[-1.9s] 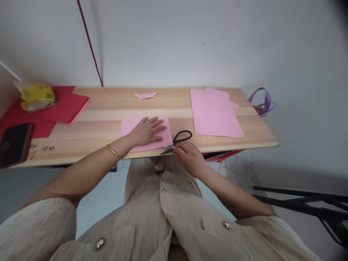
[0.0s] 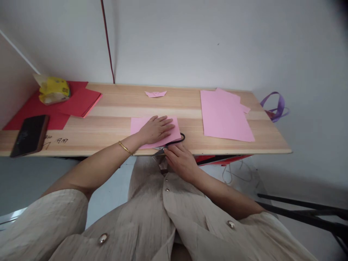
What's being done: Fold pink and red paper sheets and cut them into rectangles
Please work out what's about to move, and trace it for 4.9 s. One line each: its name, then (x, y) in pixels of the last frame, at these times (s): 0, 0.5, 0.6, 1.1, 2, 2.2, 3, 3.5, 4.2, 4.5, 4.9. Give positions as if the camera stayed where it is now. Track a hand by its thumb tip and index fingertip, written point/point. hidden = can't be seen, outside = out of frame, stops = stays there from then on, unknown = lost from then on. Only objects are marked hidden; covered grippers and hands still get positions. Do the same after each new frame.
black-handled scissors: (167, 146) (163, 148) (160, 148) (175, 148) (174, 148) (163, 150) (151, 149) (143, 151) (136, 149) (139, 156) (227, 116)
pink paper sheet: (156, 133) (156, 133) (156, 133) (156, 133) (156, 133) (156, 133) (156, 133) (156, 133) (156, 133) (156, 132) (136, 122)
left hand: (170, 133)/(174, 127) (170, 131)/(174, 125) (169, 131)/(174, 124) (169, 131)/(173, 124) (169, 131)/(174, 124) (169, 130)/(174, 125) (150, 137)/(157, 131) (150, 137)/(157, 131) (149, 135)/(157, 131) (148, 134)/(156, 129) (136, 128)/(131, 119)
right hand: (166, 155)/(163, 151) (163, 156)/(160, 153) (161, 158)/(158, 154) (175, 157)/(170, 153) (173, 154)/(170, 152) (164, 155)/(163, 155) (157, 154)/(156, 154) (152, 156)/(150, 156) (143, 156)/(141, 155) (148, 170)/(144, 168) (220, 123)/(218, 122)

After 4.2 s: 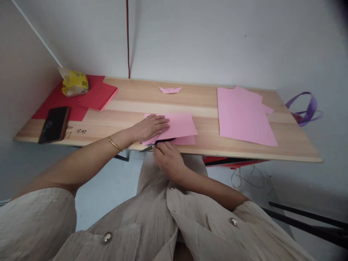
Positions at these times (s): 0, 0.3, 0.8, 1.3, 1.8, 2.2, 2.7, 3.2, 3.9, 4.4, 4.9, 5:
black-handled scissors: (156, 144) (161, 151) (253, 116) (268, 117) (274, 114) stops
pink paper sheet: (170, 128) (169, 129) (150, 118) (147, 116) (150, 125) (160, 145) (183, 132) (185, 138) (191, 132) (178, 133) (184, 134) (183, 133)
left hand: (163, 131)/(170, 127) (162, 130)/(169, 125) (149, 123)/(145, 114) (145, 117)/(140, 111) (144, 111)/(141, 116) (142, 118)/(138, 117) (152, 118)/(149, 128) (174, 130)/(168, 134) (177, 129)/(164, 135) (170, 125)/(160, 130) (170, 125)/(171, 128) (165, 126)/(162, 125)
right hand: (156, 152)/(154, 151) (162, 166)/(158, 164) (240, 124)/(236, 122) (230, 122)/(228, 119) (195, 124)/(191, 121) (177, 161)/(168, 145) (203, 140)/(196, 137) (207, 150)/(202, 130) (210, 128)/(205, 131) (254, 112)/(263, 106) (197, 138)/(191, 131) (198, 139)/(192, 137)

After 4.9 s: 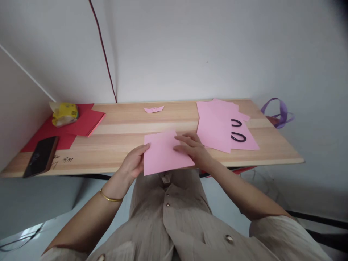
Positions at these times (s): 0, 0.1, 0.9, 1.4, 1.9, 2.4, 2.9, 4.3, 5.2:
pink paper sheet: (166, 152) (165, 151) (165, 144) (167, 158) (168, 159) (169, 160) (169, 159) stops
left hand: (151, 146)/(153, 147) (146, 147)/(145, 146) (152, 152)/(150, 144) (159, 158)/(154, 151) (158, 157)/(156, 149) (156, 156)/(156, 147) (157, 154)/(150, 159) (153, 151)/(145, 157) (153, 151)/(146, 156)
right hand: (180, 154)/(173, 148) (180, 155)/(175, 153) (179, 145)/(179, 136) (182, 157)/(180, 146) (183, 156)/(186, 140) (184, 149)/(186, 155) (185, 149)/(187, 155) (182, 148)/(188, 155) (184, 146)/(188, 155)

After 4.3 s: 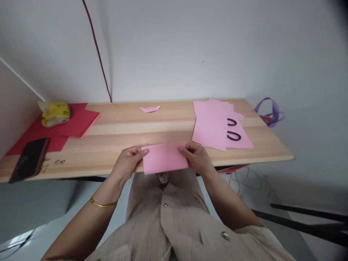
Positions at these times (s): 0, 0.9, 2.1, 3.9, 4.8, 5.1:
pink paper sheet: (165, 158) (165, 157) (159, 144) (156, 141) stops
left hand: (150, 151)/(142, 158) (150, 151)/(144, 157) (145, 137)/(138, 144) (145, 135)/(142, 137) (144, 134)/(141, 136) (143, 132)/(141, 136)
right hand: (180, 148)/(185, 155) (182, 146)/(186, 154) (173, 137)/(175, 142) (171, 132)/(179, 137) stops

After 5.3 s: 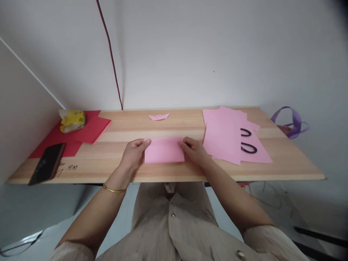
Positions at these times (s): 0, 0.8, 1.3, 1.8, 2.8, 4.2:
left hand: (152, 142)/(151, 145) (154, 141)/(152, 148) (155, 142)/(151, 142) (157, 143)/(161, 143) (161, 161)/(170, 152) (171, 182)/(167, 164)
right hand: (181, 143)/(187, 149) (182, 143)/(185, 149) (181, 144)/(182, 140) (177, 146)/(171, 146) (176, 163)/(171, 143) (175, 160)/(171, 144)

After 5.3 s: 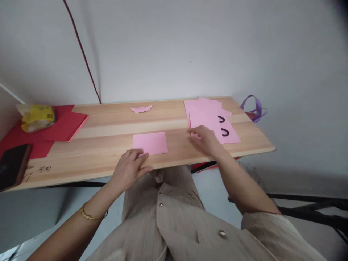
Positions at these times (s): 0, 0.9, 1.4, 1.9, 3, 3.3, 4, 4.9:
black-handled scissors: (223, 126) (244, 117) (237, 124) (197, 139) (175, 150) (173, 150) (167, 152) (163, 154)
left hand: (151, 169)/(148, 155) (151, 147)/(149, 136) (150, 147)/(150, 134) (150, 146)/(147, 138) (154, 146)/(159, 144) stops
right hand: (191, 137)/(188, 132) (233, 128)/(233, 126) (229, 132)/(228, 128) (197, 145)/(192, 134) (175, 162)/(171, 153) (173, 162)/(171, 156) (168, 162)/(166, 158) (161, 165)/(159, 160)

